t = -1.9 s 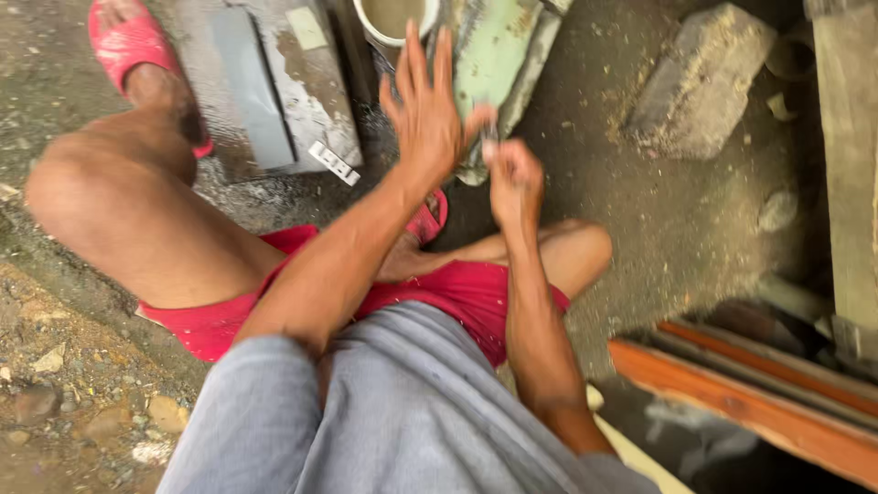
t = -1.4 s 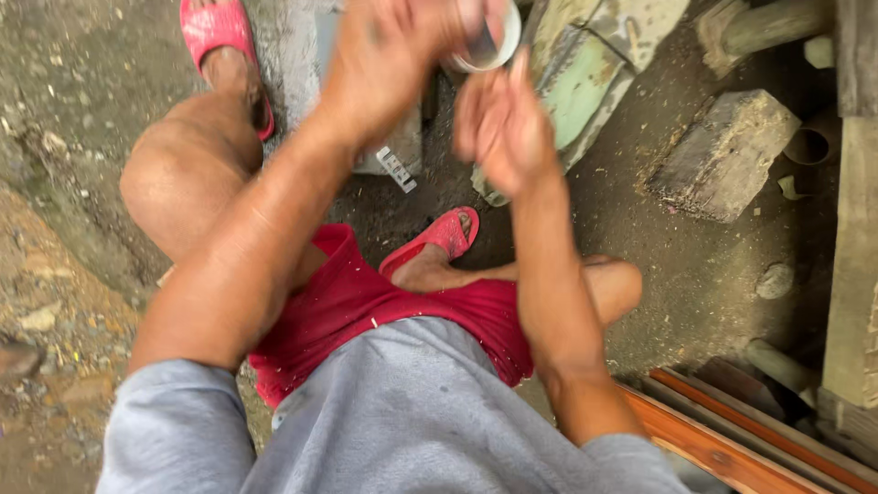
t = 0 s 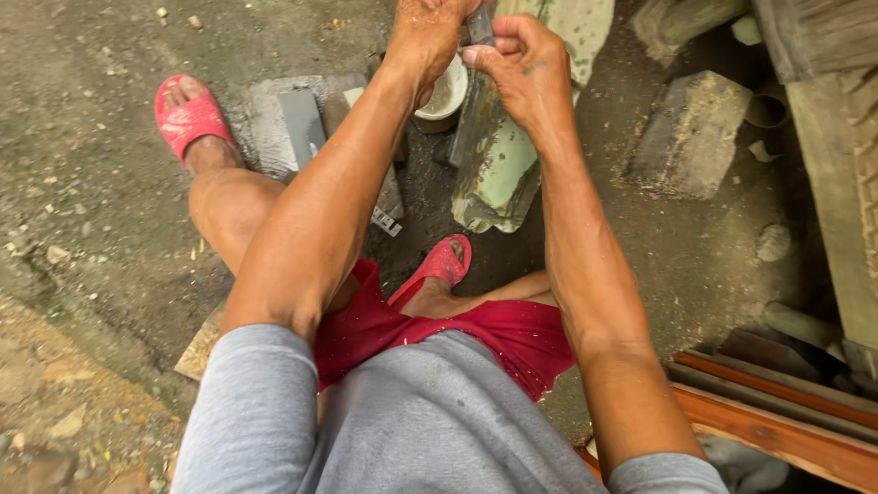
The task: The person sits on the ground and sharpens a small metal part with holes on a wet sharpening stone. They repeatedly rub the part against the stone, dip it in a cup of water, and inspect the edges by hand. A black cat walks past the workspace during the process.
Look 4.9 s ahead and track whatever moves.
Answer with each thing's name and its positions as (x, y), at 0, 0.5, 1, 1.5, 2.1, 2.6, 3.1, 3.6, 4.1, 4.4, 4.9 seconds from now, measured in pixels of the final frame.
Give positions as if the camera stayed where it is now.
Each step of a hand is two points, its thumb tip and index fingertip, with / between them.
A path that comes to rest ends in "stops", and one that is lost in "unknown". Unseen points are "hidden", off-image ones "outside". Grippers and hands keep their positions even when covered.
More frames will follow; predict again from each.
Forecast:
slotted metal planer blade: (479, 23) (481, 59) (478, 82) (477, 96) (476, 114) (480, 114) (482, 159) (551, 110) (552, 111) hidden hidden
left hand: outside/(469, 12) (472, 61)/(479, 44) (468, 83)/(475, 56) (462, 100)/(462, 82) (466, 116)/(467, 96) (469, 114)/(475, 95) (480, 143)/(496, 120) (498, 133)/(498, 95) (500, 132)/(500, 95) (490, 121)/(486, 85) (488, 116)/(481, 80)
right hand: (483, 39)/(494, 24) (523, 60)/(517, 81) (503, 100)/(507, 94) (498, 116)/(507, 109) (494, 136)/(515, 127) (495, 139)/(517, 130) (512, 174)/(509, 167) (552, 118)/(567, 116) (545, 136)/(548, 109) (560, 115)/(554, 106) (553, 136)/(551, 119)

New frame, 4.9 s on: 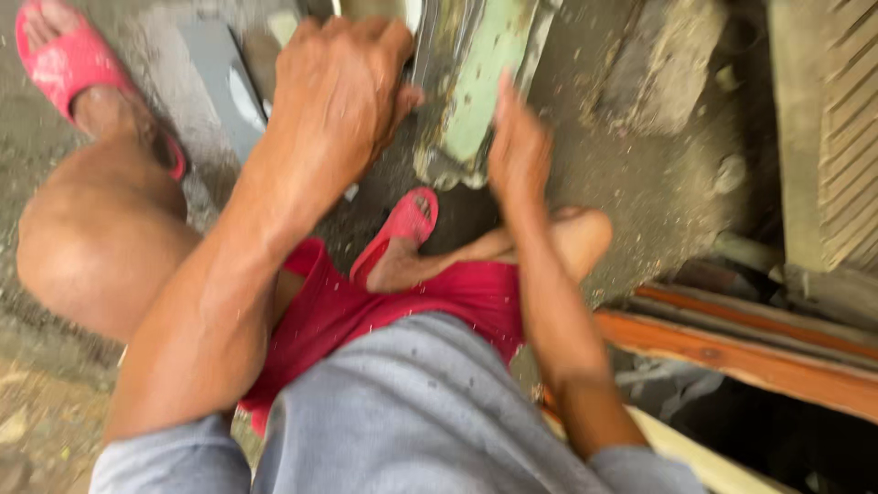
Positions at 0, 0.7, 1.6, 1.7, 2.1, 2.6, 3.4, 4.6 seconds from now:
slotted metal planer blade: hidden hidden hidden hidden outside (524, 59) (487, 141) (464, 158)
left hand: (423, 96)/(408, 49) (422, 99)/(402, 51) (411, 92)/(381, 25) (413, 85)/(388, 18) (414, 97)/(387, 34) (417, 120)/(390, 66) (407, 134)/(380, 77) (433, 144)/(444, 156)
right hand: (510, 102)/(507, 77) (525, 83)/(529, 50) (499, 112)/(500, 83) (519, 65)/(522, 35) (532, 56)/(535, 24) (513, 105)/(520, 70) (493, 144)/(492, 116) (481, 172)/(471, 161)

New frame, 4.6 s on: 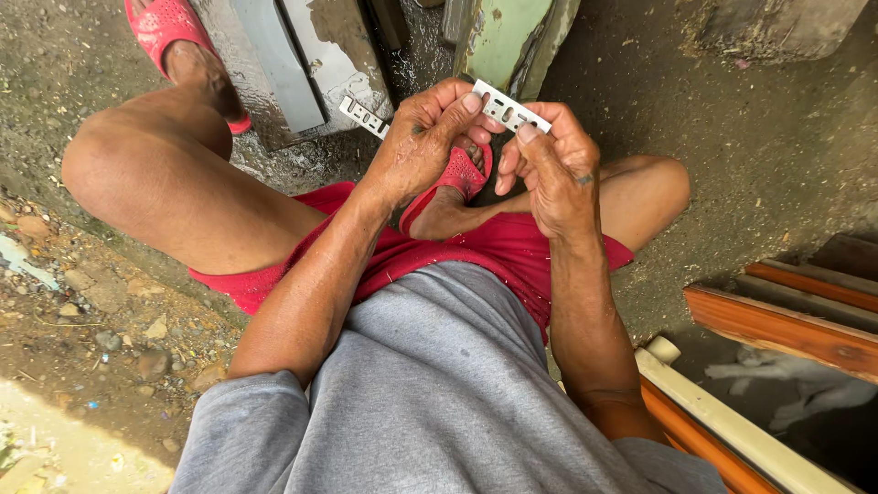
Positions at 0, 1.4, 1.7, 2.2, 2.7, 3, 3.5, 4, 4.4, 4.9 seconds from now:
slotted metal planer blade: (510, 111) (487, 89) outside (489, 56) (488, 96) outside (534, 9) (543, 5) (539, 23) (525, 49)
left hand: (475, 96)/(489, 110) (465, 40)/(459, 40) outside (463, 18)/(445, 21) (452, 45)/(444, 55) outside outside outside (543, 31)/outside (536, 29)/outside
right hand: (528, 127)/(519, 115) (543, 76)/(536, 73) (548, 14)/(540, 22) (537, 55)/(534, 59) (540, 72)/(535, 73) outside (544, 21)/(548, 35) (541, 38)/(546, 56) (537, 49)/(542, 68) (530, 65)/(534, 84)

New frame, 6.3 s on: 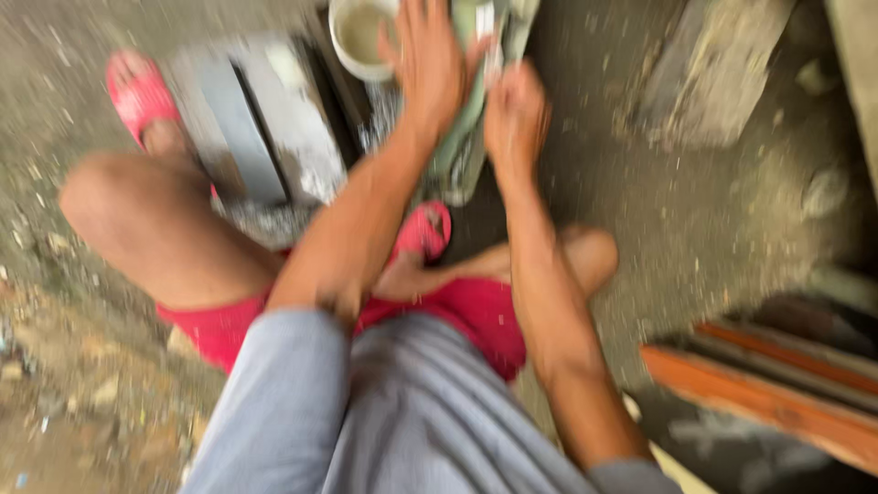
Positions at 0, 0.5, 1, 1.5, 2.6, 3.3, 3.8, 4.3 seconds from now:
slotted metal planer blade: (490, 41) (477, 117) (459, 152) (479, 164) hidden (451, 172) (446, 57) hidden
left hand: (490, 59)/outside (483, 103)/(423, 38) (467, 134)/(405, 57) (465, 151)/(471, 157) (440, 105)/(422, 99) (431, 120)/(425, 127) unknown
right hand: (492, 86)/(497, 103) (483, 133)/(489, 149) (474, 156)/(476, 169) (513, 173)/(491, 196) (492, 84)/(492, 88) (475, 173)/(471, 171) (464, 54)/(468, 55) (441, 4)/(440, 19)

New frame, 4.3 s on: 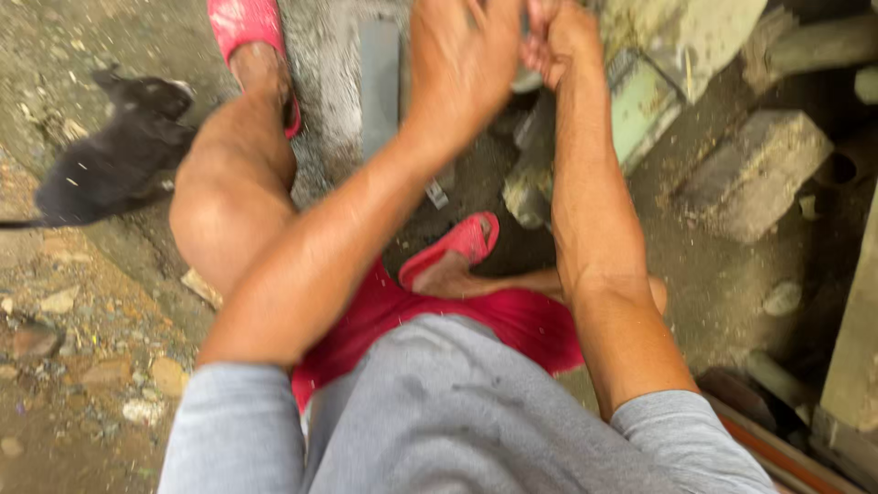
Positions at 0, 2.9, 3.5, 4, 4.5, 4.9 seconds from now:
slotted metal planer blade: (435, 192) (435, 192) (487, 212) (645, 173) (654, 186) (648, 176)
right hand: (546, 3)/(539, 18) (421, 116)/(435, 115) (507, 206)/(507, 206) (632, 167)/(634, 166) (627, 184)/(633, 189) (624, 181)/(622, 188)

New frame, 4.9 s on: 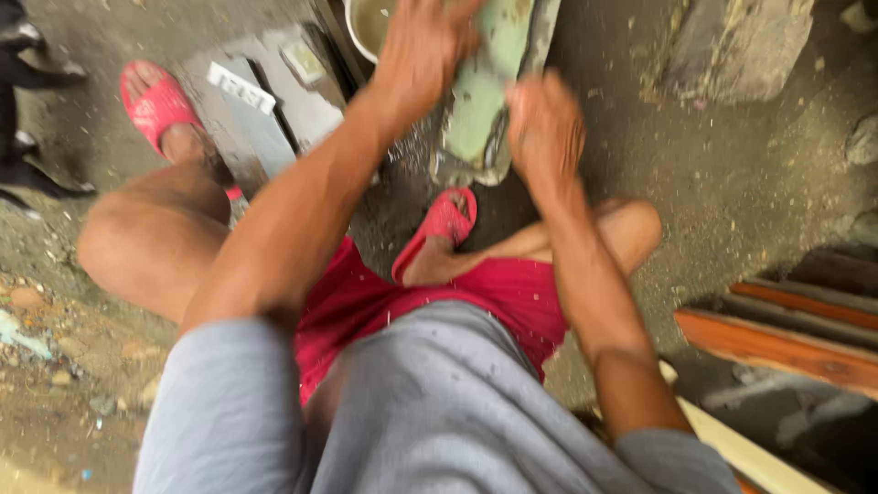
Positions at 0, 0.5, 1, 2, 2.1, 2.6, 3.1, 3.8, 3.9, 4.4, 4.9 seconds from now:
slotted metal planer blade: (491, 71) (504, 20) (503, 31) (484, 116) (481, 150) (494, 90) (508, 22) (459, 127) (463, 110) (481, 14) (509, 8)
right hand: (515, 94)/(523, 103) (509, 61)/(522, 74) (513, 61)/(518, 71) (501, 128)/(502, 130) (498, 131)/(497, 132) (511, 94)/(517, 101) (509, 60)/(512, 65) (484, 140)/(482, 140) (485, 112)/(490, 118) (498, 68)/(499, 70) (519, 44)/(520, 54)

